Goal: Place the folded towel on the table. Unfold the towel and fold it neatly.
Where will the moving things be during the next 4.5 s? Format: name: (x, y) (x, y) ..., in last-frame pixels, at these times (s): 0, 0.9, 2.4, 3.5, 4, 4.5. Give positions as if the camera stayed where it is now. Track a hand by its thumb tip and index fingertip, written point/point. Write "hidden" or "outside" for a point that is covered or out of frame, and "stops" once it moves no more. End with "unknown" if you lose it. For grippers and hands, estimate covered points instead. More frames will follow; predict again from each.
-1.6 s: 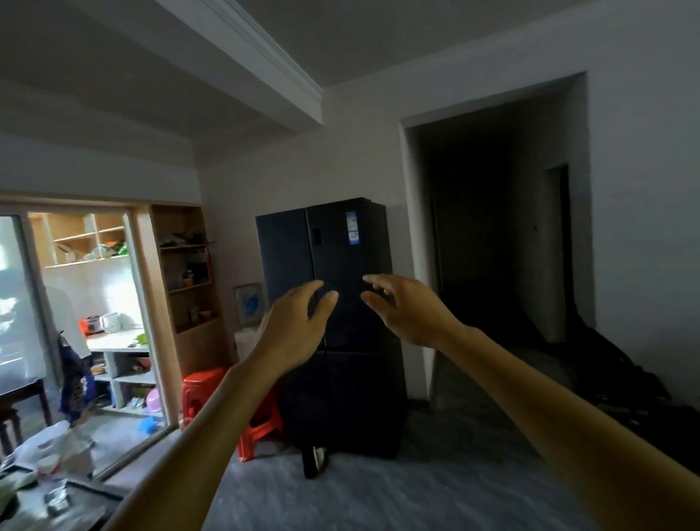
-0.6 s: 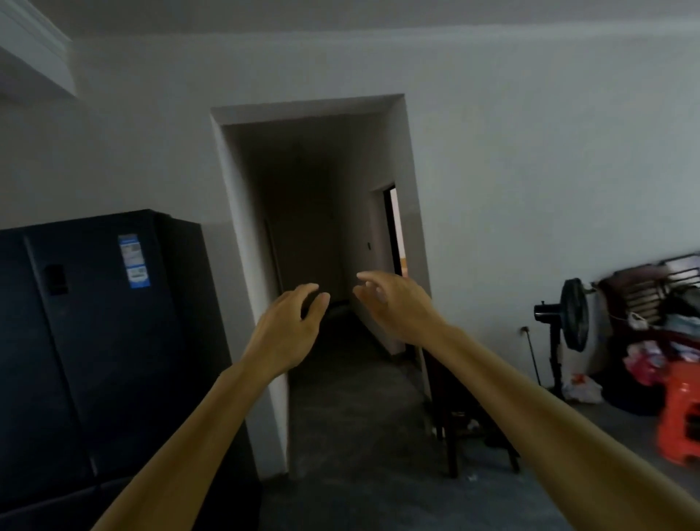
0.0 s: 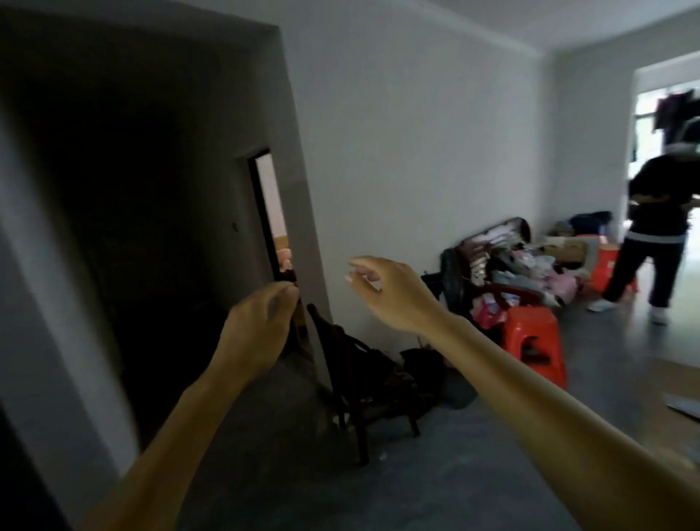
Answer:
white grid-patterned towel: (686, 408) (686, 408) outside outside outside outside
left hand: (294, 287)/(295, 282) (503, 288)/(508, 288) outside outside outside outside
right hand: (347, 273)/(347, 257) (532, 300)/(540, 294) outside outside outside outside

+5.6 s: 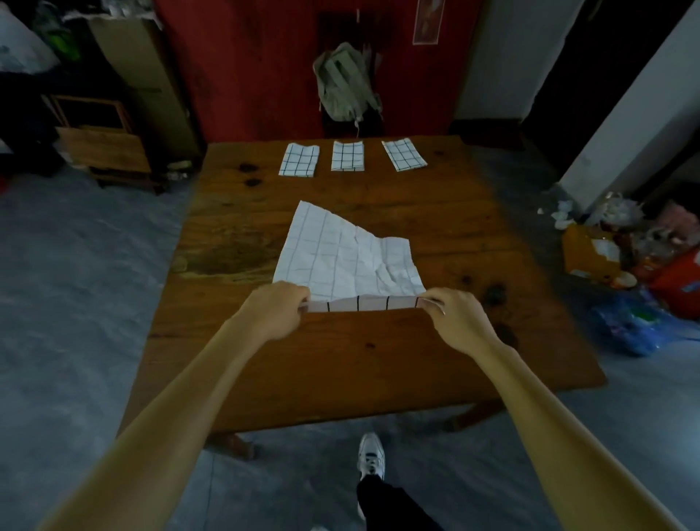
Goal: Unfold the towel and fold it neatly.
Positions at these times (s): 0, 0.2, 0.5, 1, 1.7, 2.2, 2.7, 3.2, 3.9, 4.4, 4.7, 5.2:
white grid-patterned towel: (348, 266) (351, 288) (354, 300) (357, 288) (351, 295) stops
left hand: (298, 305)/(304, 311) (297, 322)/(297, 331) (296, 294)/(296, 301) (311, 248)/(317, 244) (332, 309)/(320, 291) (329, 311)/(325, 292) (319, 313)/(317, 294) (343, 319)/(336, 295) (342, 310)/(333, 289) (330, 307)/(320, 286) (328, 308)/(319, 285) (340, 309)/(335, 287)
right hand: (422, 300)/(416, 300) (419, 317)/(413, 321) (417, 297)/(427, 312) (400, 261)/(407, 267) (366, 320)/(371, 298) (365, 322)/(368, 302) (366, 323)/(371, 303) (359, 312)/(369, 292) (358, 310)/(368, 294) (349, 307)/(359, 287) (364, 315)/(371, 297) (342, 307)/(348, 287)

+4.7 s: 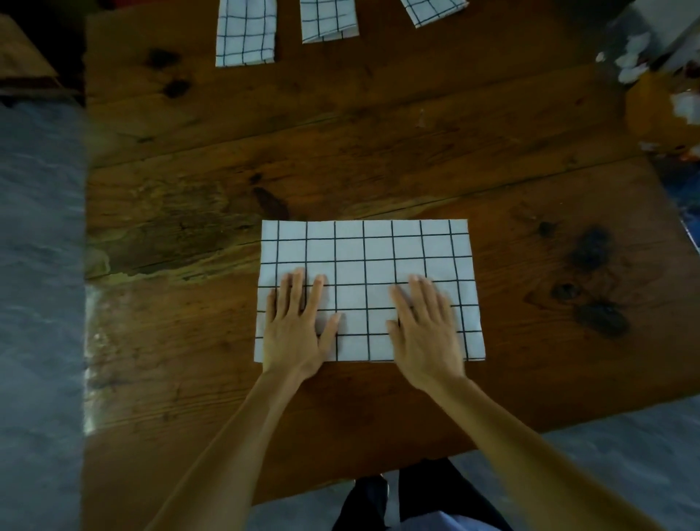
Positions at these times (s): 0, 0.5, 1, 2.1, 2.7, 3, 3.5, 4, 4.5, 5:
white grid-patterned towel: (366, 289) (366, 289) (366, 289) (366, 287) (365, 286) (366, 285) (373, 288) (357, 314) (348, 342) (352, 303)
left hand: (335, 313)/(315, 274) (353, 309)/(341, 273) (309, 322)/(294, 279) (344, 354)/(343, 343) (357, 364)/(352, 333) (345, 352)/(353, 326) (366, 338)/(364, 309) (337, 284)/(345, 222) (318, 279)/(328, 277) (293, 262)/(301, 276)
right hand: (392, 318)/(398, 282) (356, 306)/(361, 269) (416, 318)/(422, 281) (376, 330)/(376, 293) (375, 344)/(366, 305) (373, 345)/(365, 305) (407, 326)/(393, 292) (468, 287)/(381, 242) (464, 298)/(432, 252) (463, 241)/(457, 185)

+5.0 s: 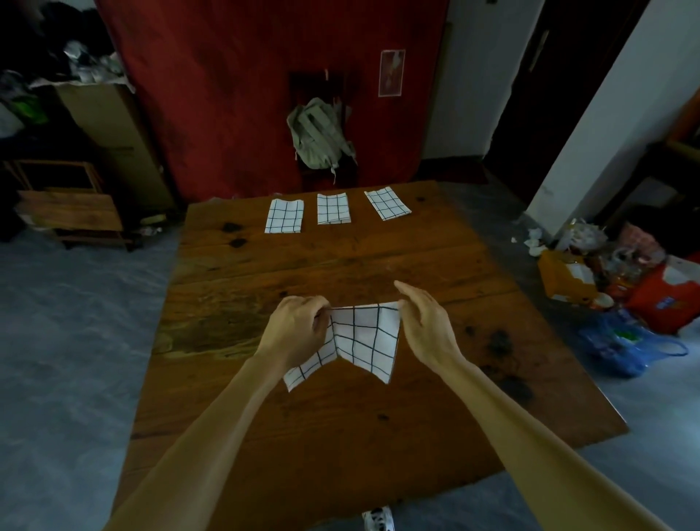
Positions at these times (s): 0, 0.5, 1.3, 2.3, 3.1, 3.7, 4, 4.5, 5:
white grid-patterned towel: (350, 339) (333, 345) (339, 322) (348, 315) (360, 305) (375, 293) (377, 304) (374, 306) (365, 308)
left hand: (326, 308)/(328, 316) (317, 307)/(319, 312) (325, 296)/(330, 298) (334, 289)/(332, 272) (317, 294)/(317, 297) (291, 300)/(292, 301) (349, 289)/(342, 256) (340, 272)/(350, 274) (360, 263)/(369, 275)
right hand: (398, 298)/(395, 279) (357, 309)/(359, 295) (363, 281)/(359, 281) (361, 265)/(357, 261) (396, 244)/(392, 236) (416, 236)/(411, 232) (390, 249)/(386, 243) (391, 249)/(373, 270) (373, 278)/(367, 277)

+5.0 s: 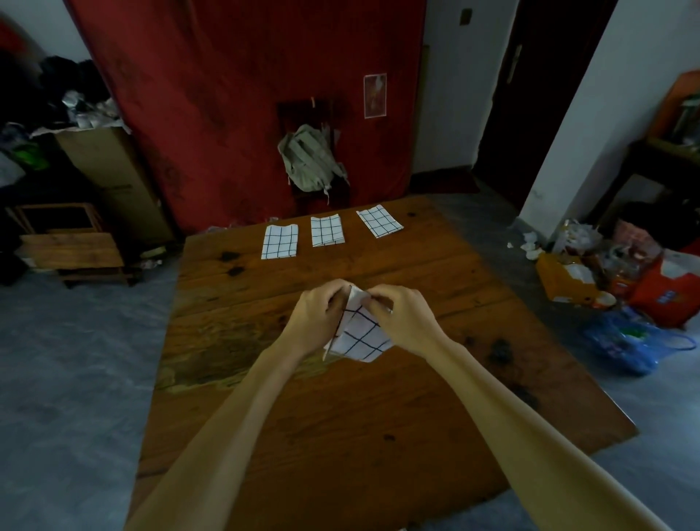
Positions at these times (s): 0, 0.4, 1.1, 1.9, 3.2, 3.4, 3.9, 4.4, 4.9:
white grid-patterned towel: (359, 328) (370, 328) (364, 317) (383, 336) (342, 337) (338, 340) (324, 331) (333, 342) (325, 327)
left hand: (350, 285)/(360, 297) (351, 295)/(350, 304) (332, 291)/(333, 281) (368, 277)/(368, 280) (332, 283)/(335, 292) (314, 282)/(320, 285) (297, 279)/(302, 283) (328, 287)/(332, 293) (304, 270)/(307, 273)
right hand: (364, 299)/(358, 298) (376, 288)/(373, 295) (390, 281)/(387, 277) (369, 287)/(364, 281) (343, 299)/(335, 297) (340, 302)/(336, 310) (365, 334)/(362, 331) (333, 299)/(327, 301) (363, 331)/(359, 333)

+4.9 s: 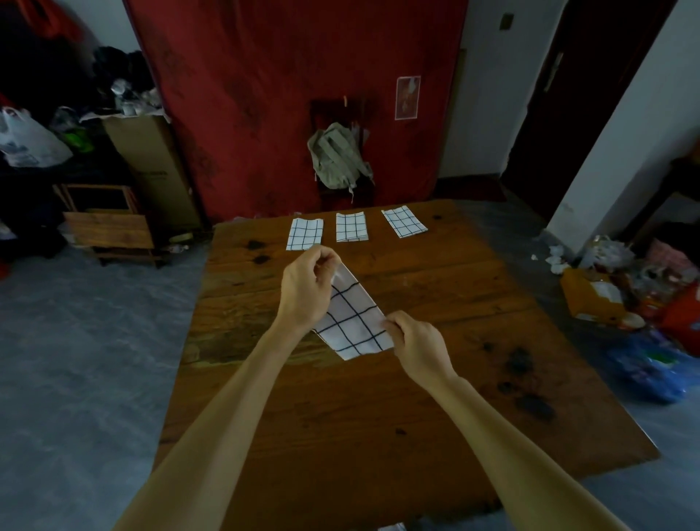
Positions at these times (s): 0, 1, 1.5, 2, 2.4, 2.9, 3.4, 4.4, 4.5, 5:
white grid-patterned towel: (350, 315) (335, 320) (315, 350) (200, 445) outside outside outside outside outside (94, 158)
left hand: (335, 258)/(338, 261) (309, 312)/(303, 305) (282, 333)/(285, 329) (134, 445)/(141, 460) outside unknown
right hand: (386, 323)/(381, 325) (357, 302)/(350, 304) (339, 319)/(334, 321) (219, 398)/(217, 396) outside outside outside outside (10, 190)/(5, 188) (111, 156)/(105, 151)

